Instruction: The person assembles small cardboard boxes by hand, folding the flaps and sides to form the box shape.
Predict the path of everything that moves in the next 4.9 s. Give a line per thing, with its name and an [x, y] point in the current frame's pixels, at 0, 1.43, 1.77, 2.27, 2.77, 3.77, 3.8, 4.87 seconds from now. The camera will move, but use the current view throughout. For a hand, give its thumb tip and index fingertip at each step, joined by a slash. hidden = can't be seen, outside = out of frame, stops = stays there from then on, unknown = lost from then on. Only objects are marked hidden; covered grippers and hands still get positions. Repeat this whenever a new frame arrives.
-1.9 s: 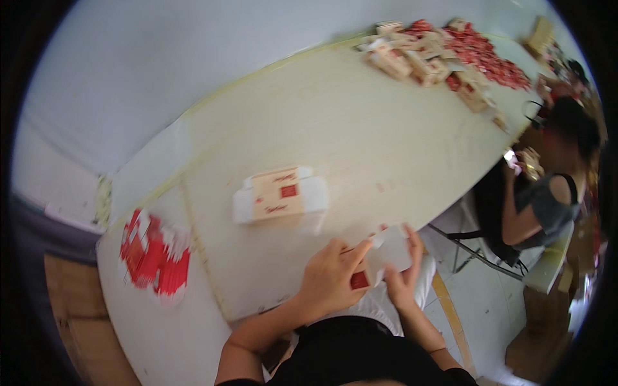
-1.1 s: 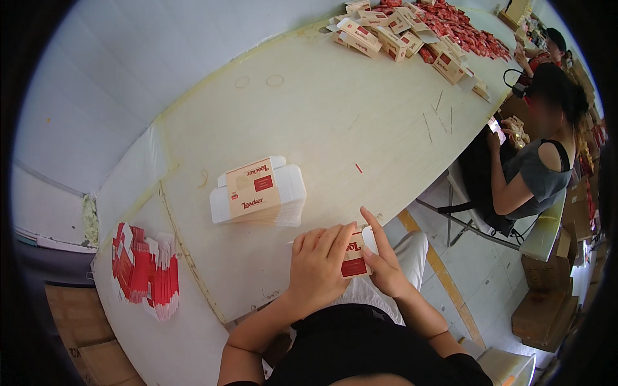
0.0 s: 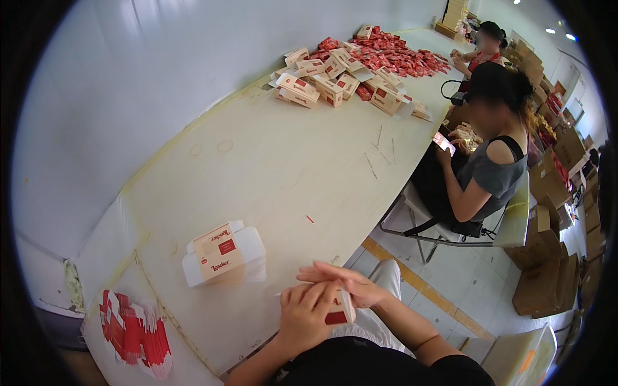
cream and red Loacker box: [323, 305] [297, 298] [300, 302] [300, 306] [299, 304] [399, 31] [399, 29] hidden
left hand: [336, 312]/[333, 284] [323, 297]/[322, 271] [326, 299]/[329, 277] [328, 308]/[332, 281] [330, 308]/[327, 279] [252, 275]/[223, 230] [247, 274]/[219, 228] [239, 268]/[212, 212]
right hand: [344, 277]/[310, 265] [334, 281]/[322, 252] [339, 278]/[315, 253] [339, 281]/[310, 265] [333, 281]/[312, 271] [410, 69]/[392, 75] [397, 74]/[382, 79] [311, 258]/[297, 240]

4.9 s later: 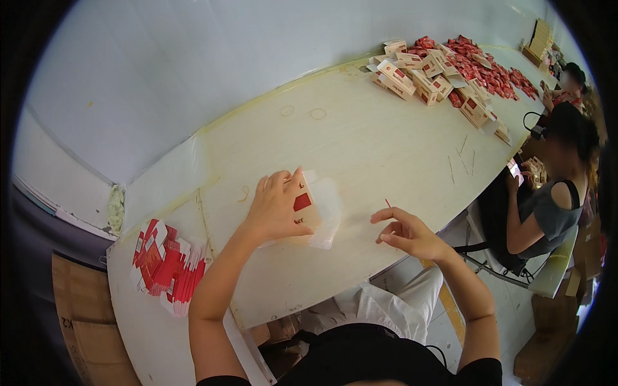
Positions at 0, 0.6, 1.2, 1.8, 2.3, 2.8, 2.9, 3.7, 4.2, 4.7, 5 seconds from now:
cream and red Loacker box: [292, 205] [334, 243] [356, 252] [359, 251] [364, 248] [364, 253] [363, 253] [360, 254] stops
left hand: [306, 230]/[297, 170] [353, 256]/[354, 218] [369, 260]/[375, 217] [372, 255]/[379, 218] [376, 262]/[374, 224] [378, 268]/[376, 231] [378, 268]/[376, 230] [383, 270]/[381, 230] [383, 272]/[382, 226] [383, 266]/[380, 224] [382, 263]/[379, 226]
right hand: [382, 238]/[373, 217] [377, 249]/[381, 210] [378, 252]/[375, 214] [371, 262]/[380, 218] [388, 243]/[390, 211] [382, 243]/[373, 218] [377, 246]/[372, 219] [387, 236]/[374, 219] [387, 250]/[382, 218] [386, 257]/[389, 223] [378, 257]/[386, 222]

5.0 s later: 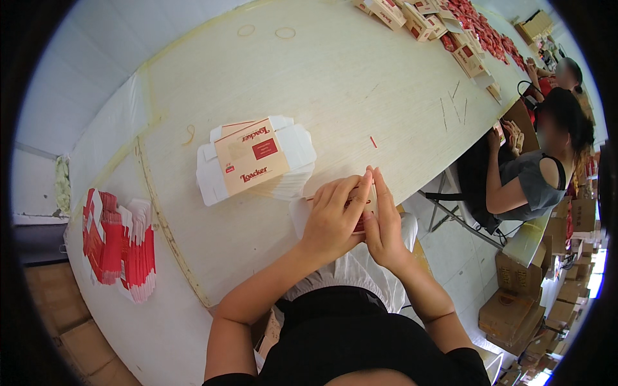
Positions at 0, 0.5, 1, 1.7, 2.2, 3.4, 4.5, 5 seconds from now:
cream and red Loacker box: [346, 211] [359, 193] hidden hidden hidden hidden hidden hidden
cream and red Loacker box: [252, 156] [252, 156] [244, 160] [260, 180] [252, 173] [229, 193] [347, 250] [350, 247]
left hand: [367, 218]/[368, 174] [364, 223]/[360, 167] [254, 192]/[246, 126] [278, 198]/[261, 123] [272, 203]/[261, 156] [249, 225]/[226, 155] [369, 251]/[365, 205] [365, 251]/[364, 216]
right hand: [365, 212]/[376, 169] [392, 174]/[380, 159] [446, 83]/[437, 82] [346, 187]/[343, 152] [294, 184]/[281, 147] [319, 181]/[301, 150] [367, 235]/[375, 181] [371, 235]/[374, 188]

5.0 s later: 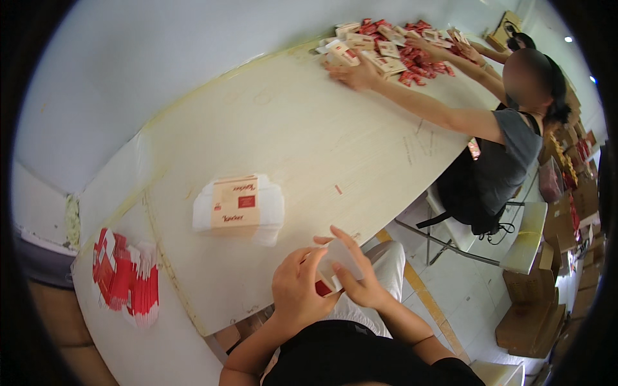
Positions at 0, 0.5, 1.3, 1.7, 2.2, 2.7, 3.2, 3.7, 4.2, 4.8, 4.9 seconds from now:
cream and red Loacker box: [315, 277] [316, 273] [312, 268] [303, 256] [306, 257] [477, 13] hidden hidden hidden hidden hidden
cream and red Loacker box: [236, 202] [236, 202] [236, 202] [236, 202] [236, 202] [236, 204] [238, 188] [246, 180] [276, 211] [329, 241] [331, 243]
left hand: [335, 282]/[324, 250] [338, 277]/[327, 244] [342, 270]/[330, 236] [332, 260]/[309, 217] [329, 248]/[313, 218] [259, 247]/[243, 191] [251, 226]/[259, 169] [276, 207]/[252, 137] [308, 231]/[295, 175] [351, 248]/[341, 210] [354, 251]/[342, 210]
right hand: [338, 267]/[333, 227] [333, 279]/[322, 232] [330, 269]/[327, 232] [332, 268]/[330, 230] [324, 252]/[320, 230] [470, 36]/[450, 46] [474, 121]/[469, 120] [378, 172]/[371, 146] [328, 228]/[327, 185] [342, 242]/[345, 201] [349, 239]/[348, 205]

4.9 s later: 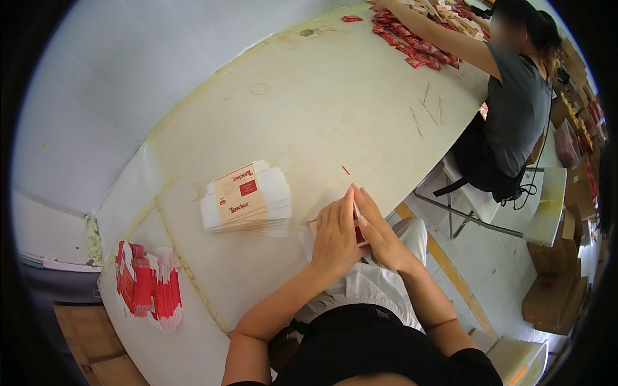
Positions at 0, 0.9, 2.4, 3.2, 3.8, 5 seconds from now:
cream and red Loacker box: [342, 229] [346, 237] outside hidden hidden hidden
cream and red Loacker box: [239, 193] [239, 193] [237, 197] [236, 198] [257, 218] [330, 231]
left hand: [369, 233]/[351, 192] [369, 233]/[366, 205] [262, 227]/[246, 170] [264, 219]/[246, 164] [293, 215]/[276, 180] [363, 237]/[332, 189]
right hand: [359, 223]/[357, 187] [371, 234]/[367, 195] [450, 58]/[440, 62] [357, 213]/[345, 192] [314, 211]/[313, 172] [354, 230]/[351, 184]

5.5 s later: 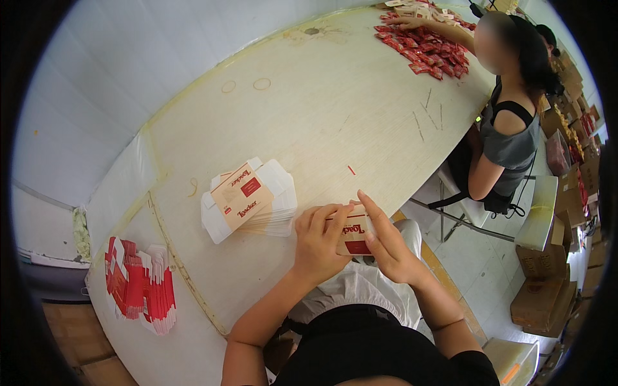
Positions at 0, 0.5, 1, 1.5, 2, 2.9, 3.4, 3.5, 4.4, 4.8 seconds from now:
cream and red Loacker box: [343, 231] [347, 228] [341, 226] [349, 227] [363, 92] hidden hidden hidden hidden hidden
cream and red Loacker box: [241, 195] [241, 195] [241, 195] [241, 195] [244, 198] [253, 208] [275, 223] [282, 224] [309, 241] [326, 246]
left hand: [352, 242]/[350, 206] [357, 241]/[349, 198] [357, 240]/[341, 197] [319, 247]/[285, 192] [262, 232]/[242, 175] [280, 235]/[238, 169] [292, 247]/[265, 184] [298, 247]/[273, 186] [332, 239]/[300, 202] [353, 245]/[336, 205]
right hand: [368, 235]/[362, 192] [376, 228]/[372, 189] [353, 239]/[363, 188] [364, 201]/[352, 192] [381, 82]/[372, 86] [320, 208]/[308, 174] [346, 215]/[335, 185] [341, 230]/[332, 206] [351, 222]/[370, 169] [354, 224]/[390, 172]

